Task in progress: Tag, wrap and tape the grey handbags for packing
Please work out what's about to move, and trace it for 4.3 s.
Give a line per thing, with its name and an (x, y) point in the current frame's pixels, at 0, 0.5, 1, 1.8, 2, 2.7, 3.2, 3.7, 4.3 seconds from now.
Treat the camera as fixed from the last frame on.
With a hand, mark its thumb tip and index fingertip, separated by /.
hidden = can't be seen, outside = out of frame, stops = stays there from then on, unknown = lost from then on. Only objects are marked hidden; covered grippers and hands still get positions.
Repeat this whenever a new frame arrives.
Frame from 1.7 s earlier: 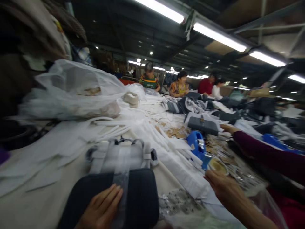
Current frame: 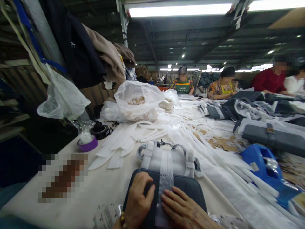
left hand: (152, 182)/(153, 181) (150, 157)/(150, 141) (156, 157)/(158, 144) (149, 147)/(142, 147) (151, 155)/(145, 148) (155, 159)/(155, 151) (162, 157)/(164, 150) (194, 164)/(188, 147) (192, 165)/(187, 161)
right hand: (173, 217)/(160, 207) (170, 214)/(163, 206) (172, 222)/(163, 206) (198, 182)/(193, 170) (193, 164)/(196, 163) (188, 168)/(184, 162) (188, 156)/(187, 154) (191, 144)/(192, 151) (187, 143)/(190, 146)

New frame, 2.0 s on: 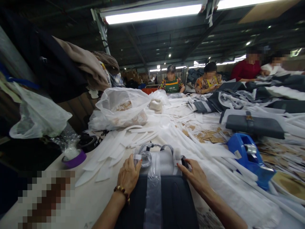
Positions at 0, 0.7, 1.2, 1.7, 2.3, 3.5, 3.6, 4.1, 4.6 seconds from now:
grey handbag with wrapped straps: (155, 186) (155, 185) (157, 187) (155, 185) (152, 185) (157, 179) (157, 179) (156, 179) (155, 176)
left hand: (138, 160)/(133, 154) (142, 163)/(142, 155) (147, 161)/(149, 153) (180, 162)/(174, 147) (178, 164)/(175, 160) (146, 157)/(145, 157) (146, 157)/(144, 158) (142, 163)/(138, 160) (117, 148)/(114, 148)
right hand: (179, 162)/(183, 160) (172, 168)/(169, 162) (172, 156)/(173, 153) (175, 143)/(178, 150) (173, 142)/(176, 144) (133, 148)/(138, 150) (133, 148)/(138, 150) (135, 144)/(138, 147) (148, 191)/(147, 181)

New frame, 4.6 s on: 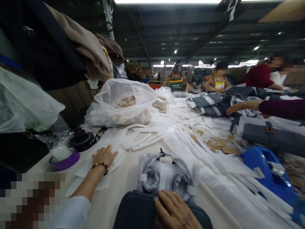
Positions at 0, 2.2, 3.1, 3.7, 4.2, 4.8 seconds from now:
grey handbag with wrapped straps: (164, 197) (185, 208) (170, 210) (160, 211) (161, 212) (166, 215)
white foam sheet strip: (98, 167) outside outside (187, 204) (191, 196) (198, 205)
left hand: (116, 152)/(112, 152) outside/(202, 224) unknown
right hand: (156, 219)/(154, 203) outside (200, 212)/(194, 211) outside outside outside

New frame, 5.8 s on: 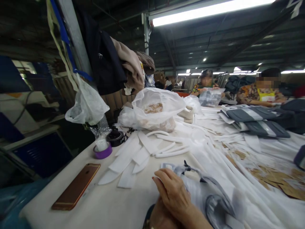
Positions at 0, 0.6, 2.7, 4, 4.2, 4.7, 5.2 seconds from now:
grey handbag with wrapped straps: (193, 207) (191, 184) hidden (159, 209) (158, 211) (163, 204) hidden
white foam sheet strip: hidden (131, 144) (161, 185) outside outside (150, 208) (157, 204)
left hand: (184, 200)/(190, 198) (147, 141)/(153, 142) (159, 203)/(156, 197) (165, 190)/(168, 197) (155, 197)/(163, 200) outside outside
right hand: (156, 179)/(153, 179) (153, 186)/(157, 187) unknown

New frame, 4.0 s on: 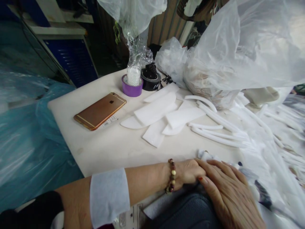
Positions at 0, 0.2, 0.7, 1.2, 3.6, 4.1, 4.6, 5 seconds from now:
grey handbag with wrapped straps: (200, 207) (199, 207) (204, 202) hidden (230, 191) (236, 199) (245, 210) (255, 222)
white foam sheet strip: (162, 204) (166, 201) (179, 187) (186, 185) hidden hidden hidden hidden
left hand: (202, 178)/(205, 188) (188, 179)/(196, 185) (159, 213)/(162, 224) (174, 215)/(166, 216) (242, 173)/(243, 174) unknown
right hand: (202, 177)/(194, 163) (204, 179)/(193, 173) (202, 185)/(195, 173) unknown

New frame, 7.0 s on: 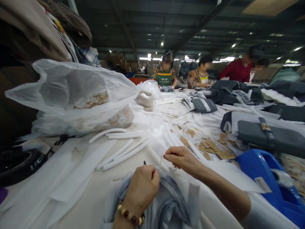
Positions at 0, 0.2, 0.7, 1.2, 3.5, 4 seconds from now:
grey handbag with wrapped straps: (160, 207) (158, 203) (155, 190) (155, 195) (167, 183) (167, 183)
white tag string: (161, 162) (158, 162) (155, 168) (155, 164) (152, 152) (153, 155)
left hand: (155, 169)/(156, 181) (148, 180)/(153, 184) (149, 174)/(154, 179) (145, 169)/(151, 171) (155, 159)/(152, 153) (155, 156)/(151, 151)
right hand: (164, 157)/(165, 163) (162, 158)/(160, 161) (163, 173)/(158, 175) (160, 167)/(156, 164) (164, 155)/(159, 158) (158, 154)/(161, 160)

